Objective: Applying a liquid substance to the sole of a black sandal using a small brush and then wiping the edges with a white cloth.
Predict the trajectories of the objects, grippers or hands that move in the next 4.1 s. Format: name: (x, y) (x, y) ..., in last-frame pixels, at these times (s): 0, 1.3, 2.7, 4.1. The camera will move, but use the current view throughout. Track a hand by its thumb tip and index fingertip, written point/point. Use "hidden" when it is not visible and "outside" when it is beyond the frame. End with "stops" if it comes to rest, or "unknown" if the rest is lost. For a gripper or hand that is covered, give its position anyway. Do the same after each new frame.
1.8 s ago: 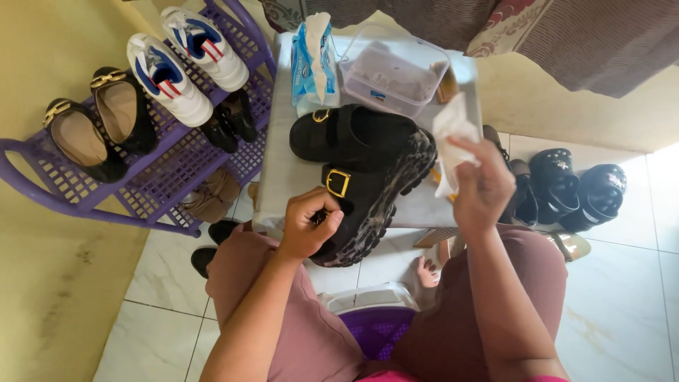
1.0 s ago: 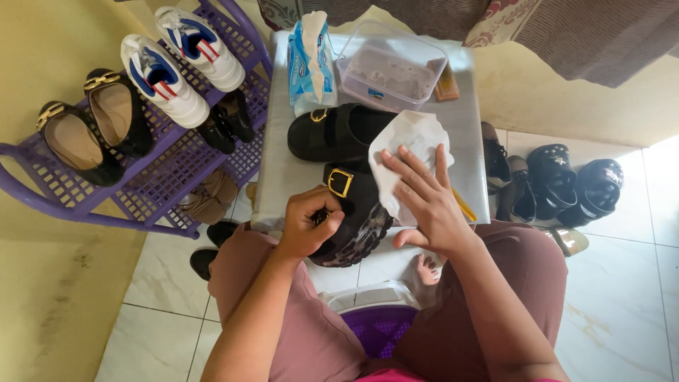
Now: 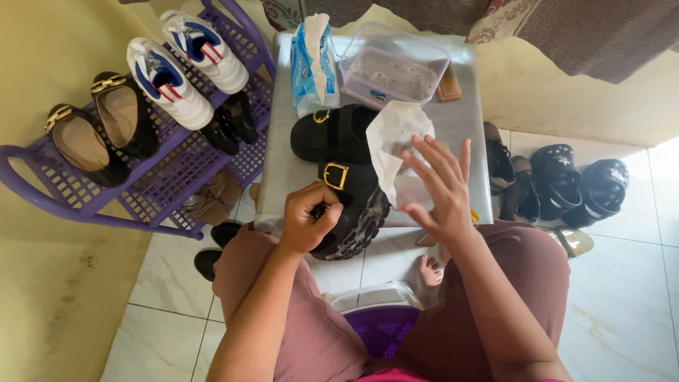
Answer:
black sandal with gold buckles: (364, 193) (377, 196) (339, 142) (372, 199)
white wiping tissue: (401, 152) (437, 136) (349, 201) (407, 187)
left hand: (341, 201)/(336, 215) (349, 207)/(341, 222) (309, 185)/(311, 198) (351, 208)/(342, 222)
right hand: (400, 213)/(401, 153) (427, 172)/(426, 153) (334, 261)/(322, 241) (411, 177)/(407, 168)

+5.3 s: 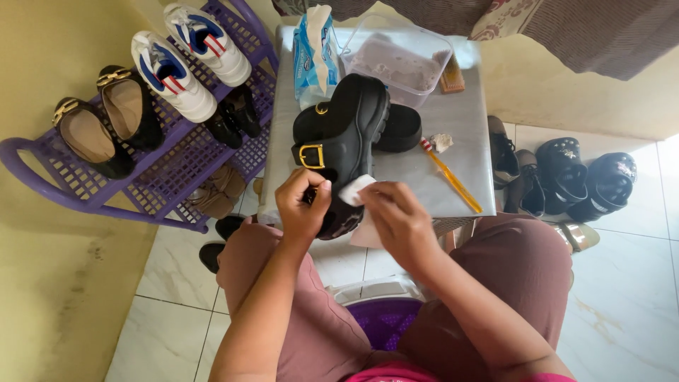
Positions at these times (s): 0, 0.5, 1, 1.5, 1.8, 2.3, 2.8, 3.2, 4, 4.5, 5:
black sandal with gold buckles: (345, 151) (321, 141) (337, 135) (352, 145) (381, 188) (380, 163) (380, 185) (383, 191) (373, 203) (356, 195) (351, 195)
white wiping tissue: (359, 197) (332, 246) (348, 206) (354, 206) (426, 147) (379, 192) (421, 159) (441, 145) (436, 168) (425, 178) (419, 188)
left hand: (329, 177)/(327, 191) (302, 166)/(308, 179) (335, 175)/(331, 185) (348, 186)/(338, 195) (371, 219)/(359, 225) (359, 203)/(350, 211) (365, 212)/(354, 218) (361, 221)/(351, 226) (362, 220)/(349, 227) (331, 199)/(331, 194) (344, 198)/(326, 184)
right hand: (369, 197)/(362, 199) (344, 234)/(331, 239) (366, 209)/(360, 211) (377, 196)/(371, 200) (449, 151)/(440, 147) (398, 187)/(389, 192) (430, 169)/(427, 171) (458, 155)/(448, 156) (426, 181)/(441, 171) (418, 188)/(426, 179) (420, 193)/(426, 190)

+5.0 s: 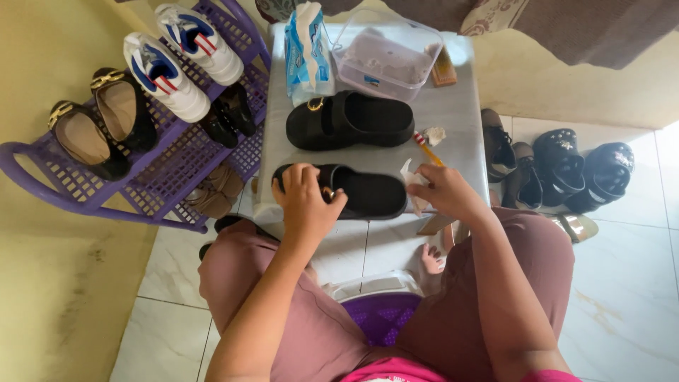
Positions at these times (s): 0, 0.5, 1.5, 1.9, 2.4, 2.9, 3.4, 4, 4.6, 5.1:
black sandal with gold buckles: (344, 191) (350, 207) (371, 182) (399, 143) (387, 149) (402, 167) (367, 186) (361, 162) (360, 137) (351, 118)
white wiping tissue: (413, 183) (462, 132) (433, 128) stops
orange toothbrush: (433, 156) (433, 156) (433, 156) (433, 156) (433, 156) (433, 156) (433, 156) (438, 161) (448, 132) (419, 61)
left hand: (338, 194)/(319, 180) (329, 191)/(337, 182) (360, 197)/(360, 175) (325, 175)/(316, 144) (312, 178)/(308, 157) (385, 224)/(371, 180) (338, 216)/(337, 186) (330, 203)/(325, 172) (332, 173)/(327, 155) (331, 160)/(324, 144)
right hand: (413, 187)/(420, 184) (472, 144)/(470, 135) (383, 187)/(405, 168) (425, 162)/(452, 162) (415, 162)/(433, 157) (419, 159)/(436, 151) (446, 147)/(449, 139) (448, 183)/(453, 176) (469, 158)/(473, 152) (447, 79)/(442, 70)

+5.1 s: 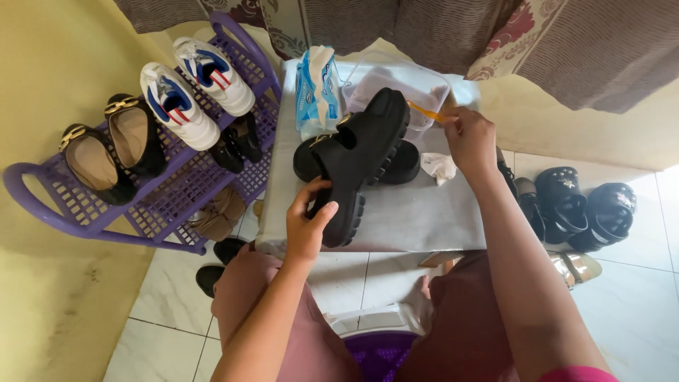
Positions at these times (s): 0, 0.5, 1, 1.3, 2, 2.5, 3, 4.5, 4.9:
black sandal with gold buckles: (359, 161) (352, 160) (351, 159) (356, 162) (351, 160) (354, 160) (353, 161) (333, 155) (340, 157)
left hand: (336, 201)/(330, 184) (331, 205)/(321, 187) (336, 213)/(320, 191) (339, 217)/(321, 195) (324, 213)/(313, 194) (326, 215)/(315, 196) (326, 215)/(315, 196) (321, 198)/(311, 186) (336, 203)/(317, 185)
right hand: (452, 123)/(447, 115) (451, 120)/(453, 113) (437, 128)/(428, 120) (440, 127)/(429, 123) (440, 124)/(435, 119) (441, 123)/(434, 120) (441, 126)/(433, 123) (466, 123)/(460, 114) (456, 136)/(456, 130)

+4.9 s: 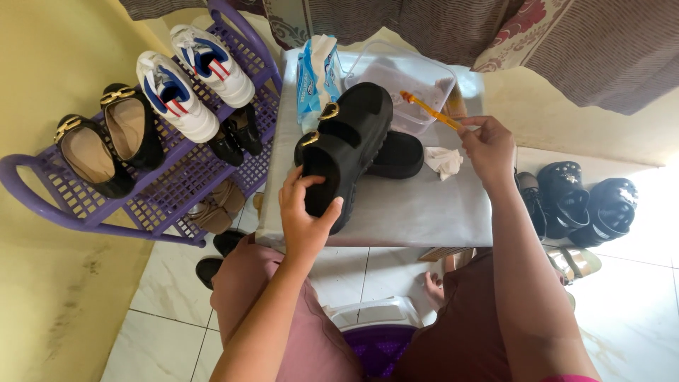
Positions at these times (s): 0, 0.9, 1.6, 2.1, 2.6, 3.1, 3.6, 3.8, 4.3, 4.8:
black sandal with gold buckles: (345, 152) (348, 151) (355, 171) (357, 165) (337, 180) (339, 184) (344, 185) (342, 186) (335, 185) (336, 186)
orange toothbrush: (435, 112) (435, 113) (433, 112) (433, 112) (437, 111) (438, 112) (441, 115) (447, 93) (384, 176) (384, 172)
left hand: (340, 198)/(321, 180) (355, 205)/(335, 179) (382, 213)/(380, 178) (369, 205)/(375, 178) (316, 195)/(318, 169) (318, 195)/(321, 168) (330, 196)/(333, 177) (325, 194)/(330, 175) (316, 194)/(321, 176) (312, 192)/(319, 175)
right hand: (463, 131)/(464, 125) (473, 127)/(461, 120) (468, 131)/(458, 119) (470, 130)/(459, 117) (477, 126)/(467, 116) (478, 129)/(471, 120) (481, 132)/(474, 122) (477, 136)/(469, 123) (425, 174)/(415, 166) (425, 175)/(417, 167)

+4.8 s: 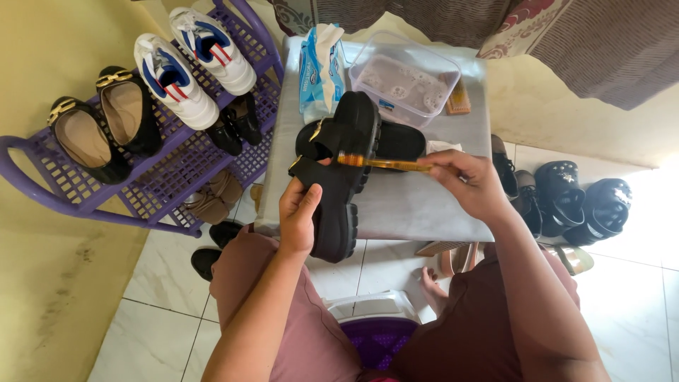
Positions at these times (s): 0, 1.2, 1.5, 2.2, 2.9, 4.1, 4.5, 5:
black sandal with gold buckles: (339, 176) (342, 178) (342, 180) (352, 183) (339, 174) (328, 167) stops
orange toothbrush: (388, 163) (411, 140) (403, 156) (427, 125) (390, 174) (376, 187) (372, 222) (371, 214)
left hand: (316, 182)/(323, 164) (324, 186)/(329, 168) (323, 187)/(329, 169) (331, 192)/(338, 173) (318, 183)/(326, 166) (303, 184)/(312, 161) (307, 184)/(316, 161) (300, 182)/(308, 159)
right hand: (430, 167)/(422, 159) (453, 156)/(447, 146) (444, 162)/(436, 152) (468, 145)/(460, 132) (429, 180)/(419, 171) (415, 186)/(405, 179) (409, 210)/(399, 209) (408, 203)/(397, 204)

